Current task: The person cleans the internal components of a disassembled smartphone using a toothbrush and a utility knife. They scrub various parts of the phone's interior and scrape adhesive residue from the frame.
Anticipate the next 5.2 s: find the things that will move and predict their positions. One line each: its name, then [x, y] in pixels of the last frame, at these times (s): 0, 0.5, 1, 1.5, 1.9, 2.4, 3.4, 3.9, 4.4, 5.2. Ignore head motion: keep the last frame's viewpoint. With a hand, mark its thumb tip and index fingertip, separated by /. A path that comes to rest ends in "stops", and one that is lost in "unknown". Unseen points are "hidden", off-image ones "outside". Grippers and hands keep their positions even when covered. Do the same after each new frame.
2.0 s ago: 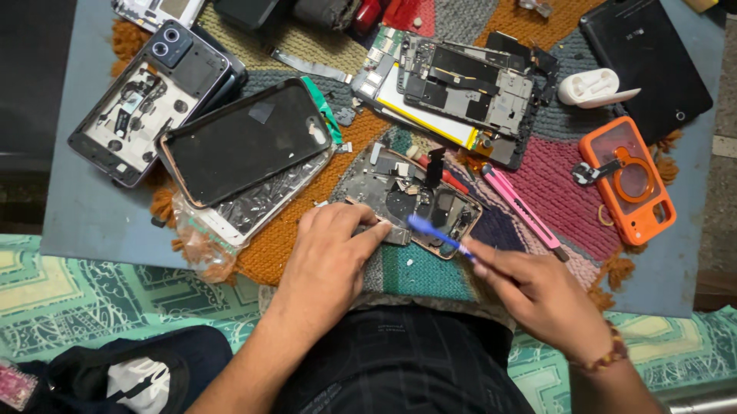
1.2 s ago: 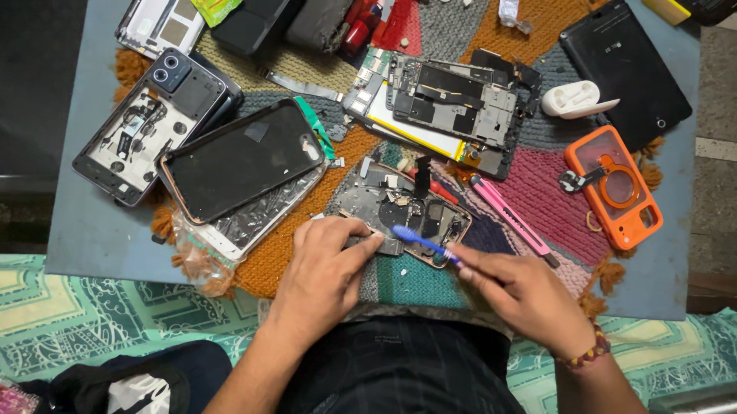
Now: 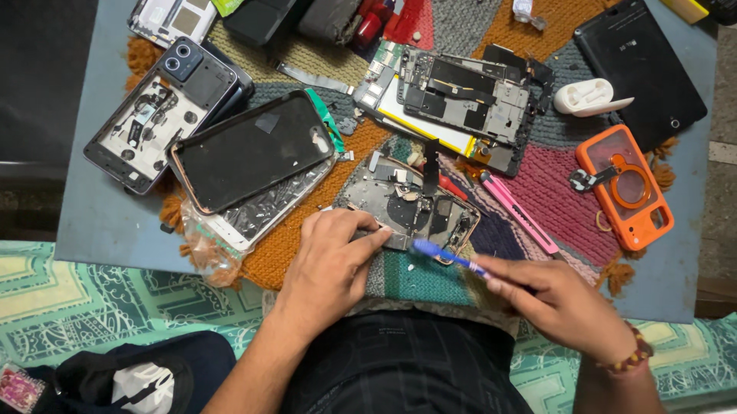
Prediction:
blue and pink toothbrush: [486, 274] [545, 217] [532, 211] [548, 212] stops
pink utility knife: [522, 215] [522, 215] [522, 215] [512, 208] [572, 258] [482, 305] [467, 309] [479, 308] [481, 311] [467, 315]
left hand: [367, 256]/[388, 232] [376, 252]/[388, 232] [379, 252]/[389, 232] [382, 253]/[392, 233] [385, 255]/[395, 235] [388, 255]/[396, 235] [380, 259]/[395, 236] stops
right hand: [491, 289]/[472, 258] [544, 236]/[553, 206] [521, 238]/[528, 217] [517, 232]/[533, 211] [542, 252]/[568, 249] [447, 298]/[462, 298] [436, 302]/[449, 302] [442, 301]/[455, 298] [442, 304]/[456, 300] [436, 306]/[448, 305]

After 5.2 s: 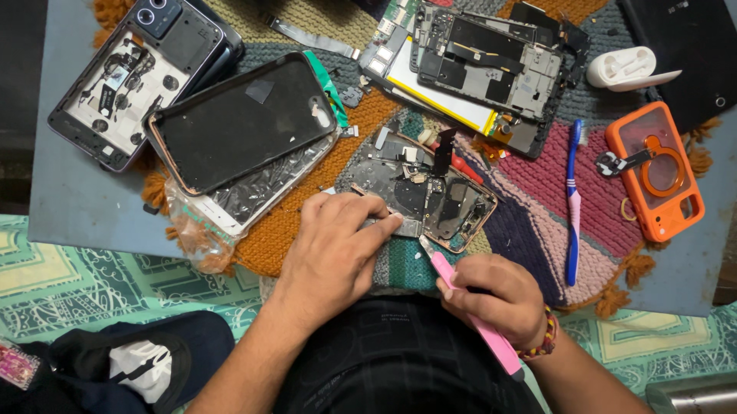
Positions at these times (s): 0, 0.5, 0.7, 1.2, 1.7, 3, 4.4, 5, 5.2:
blue and pink toothbrush: [572, 201] [572, 201] [572, 201] [572, 201] [572, 201] [507, 263] [495, 258] [487, 248] [497, 256]
pink utility knife: [473, 310] [466, 305] [501, 301] [621, 262] [557, 187] [554, 179] stops
left hand: [374, 246]/[397, 219] [375, 246]/[399, 218] [374, 248]/[398, 218] [379, 243]/[397, 218] [378, 239]/[395, 218] [377, 237]/[395, 216] [387, 254]/[411, 232] stops
right hand: [437, 293]/[451, 293] [442, 296]/[447, 292] [460, 273]/[476, 278] [583, 223]/[567, 246] [554, 195]/[568, 179] [507, 279]/[487, 247] [490, 270]/[478, 239] [486, 265]/[472, 230] [494, 268]/[477, 234]

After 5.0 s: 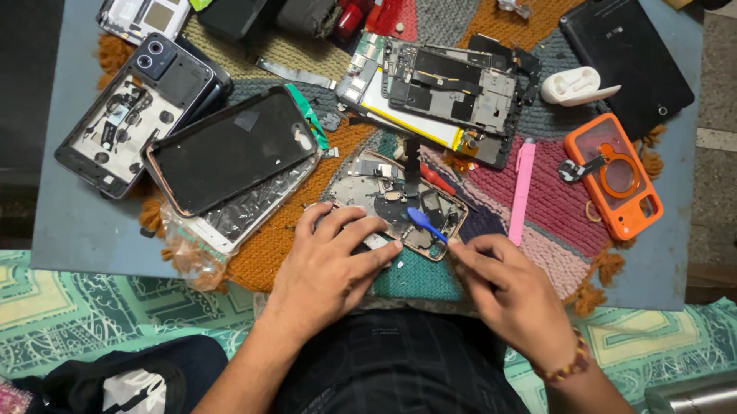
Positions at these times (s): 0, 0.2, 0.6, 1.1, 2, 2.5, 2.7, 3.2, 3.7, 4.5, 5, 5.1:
blue and pink toothbrush: [465, 255] [477, 264] [481, 259] [466, 254] [484, 259] [469, 246] [479, 253] [474, 248] [476, 252] [475, 251] [468, 249] [465, 250]
right hand: [473, 279]/[457, 246] [481, 282]/[463, 250] [485, 280]/[466, 251] [481, 277]/[460, 247] [483, 275]/[460, 243] [484, 266]/[457, 235] [481, 271]/[458, 239] [482, 267]/[459, 239] [484, 272]/[463, 244] [486, 271]/[465, 243] [474, 265]/[456, 237] [472, 269]/[453, 240]

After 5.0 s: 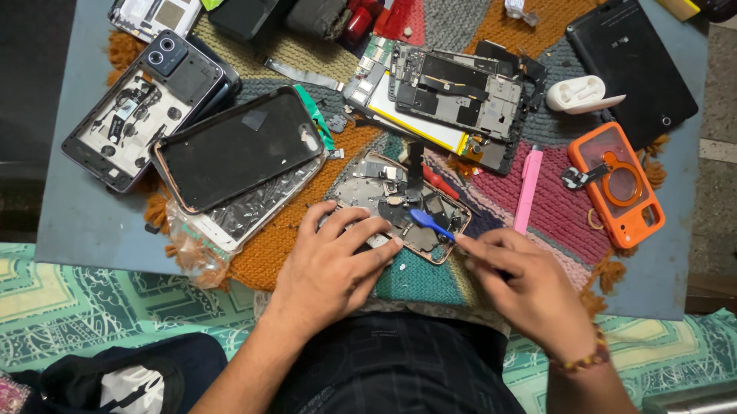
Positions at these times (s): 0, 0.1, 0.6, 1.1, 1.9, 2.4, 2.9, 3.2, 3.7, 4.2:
blue and pink toothbrush: [473, 250] [471, 250] [482, 252] [482, 256] [474, 248] [475, 256] [514, 247] [513, 254] [467, 270] [456, 263]
left hand: [382, 265]/[398, 244] [382, 264]/[398, 244] [382, 265]/[397, 244] [382, 266]/[398, 244] [384, 265]/[399, 243] [382, 267]/[398, 245] [372, 257]/[385, 233] [361, 216]/[359, 194] [366, 239]/[367, 211] [369, 229]/[367, 210]
right hand: [478, 267]/[460, 239] [476, 271]/[457, 241] [487, 273]/[467, 245] [483, 270]/[465, 242] [482, 269]/[460, 239] [481, 272]/[457, 244] [510, 267]/[510, 232] [509, 270]/[511, 233] [472, 289]/[454, 260] [461, 285]/[436, 256]

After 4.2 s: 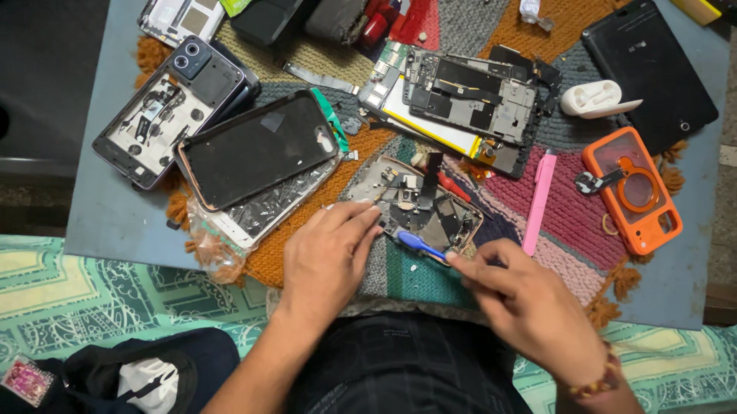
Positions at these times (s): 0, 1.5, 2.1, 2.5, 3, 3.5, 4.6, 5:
blue and pink toothbrush: [465, 266] [444, 256] [452, 272] [460, 265] [451, 257] [440, 257] [458, 267] [454, 267]
left hand: [378, 229]/[377, 211] [371, 235]/[371, 228] stops
right hand: [469, 287]/[445, 258] [453, 274]/[433, 248] [455, 286]/[427, 255] [463, 286]/[441, 259] [459, 278]/[430, 246] [450, 276]/[425, 245] [460, 284]/[439, 259] [455, 283]/[432, 257]

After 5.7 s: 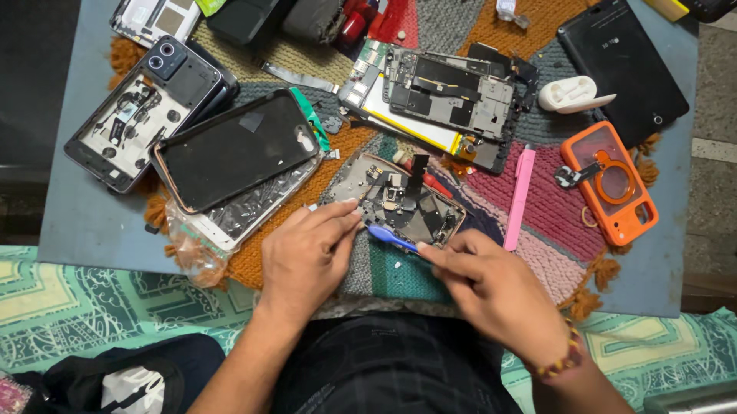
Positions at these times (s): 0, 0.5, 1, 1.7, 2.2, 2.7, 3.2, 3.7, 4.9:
blue and pink toothbrush: [435, 258] [442, 256] [445, 253] [436, 258] [443, 259] [456, 252] [434, 245] [471, 238] [480, 258]
left hand: [357, 228]/[356, 218] [358, 228]/[357, 219] [357, 229]/[356, 220] [354, 230]/[354, 223] [355, 229]/[354, 220] [357, 229]/[355, 221] [366, 244]/[367, 235] [383, 258]/[362, 203] [388, 255]/[376, 226]
right hand: [444, 275]/[421, 249] [444, 272]/[421, 246] [448, 269]/[423, 244] [444, 276]/[418, 247] [446, 276]/[422, 250] [447, 266]/[440, 236] [419, 259]/[419, 226] [445, 249]/[438, 240] [479, 280]/[468, 246]

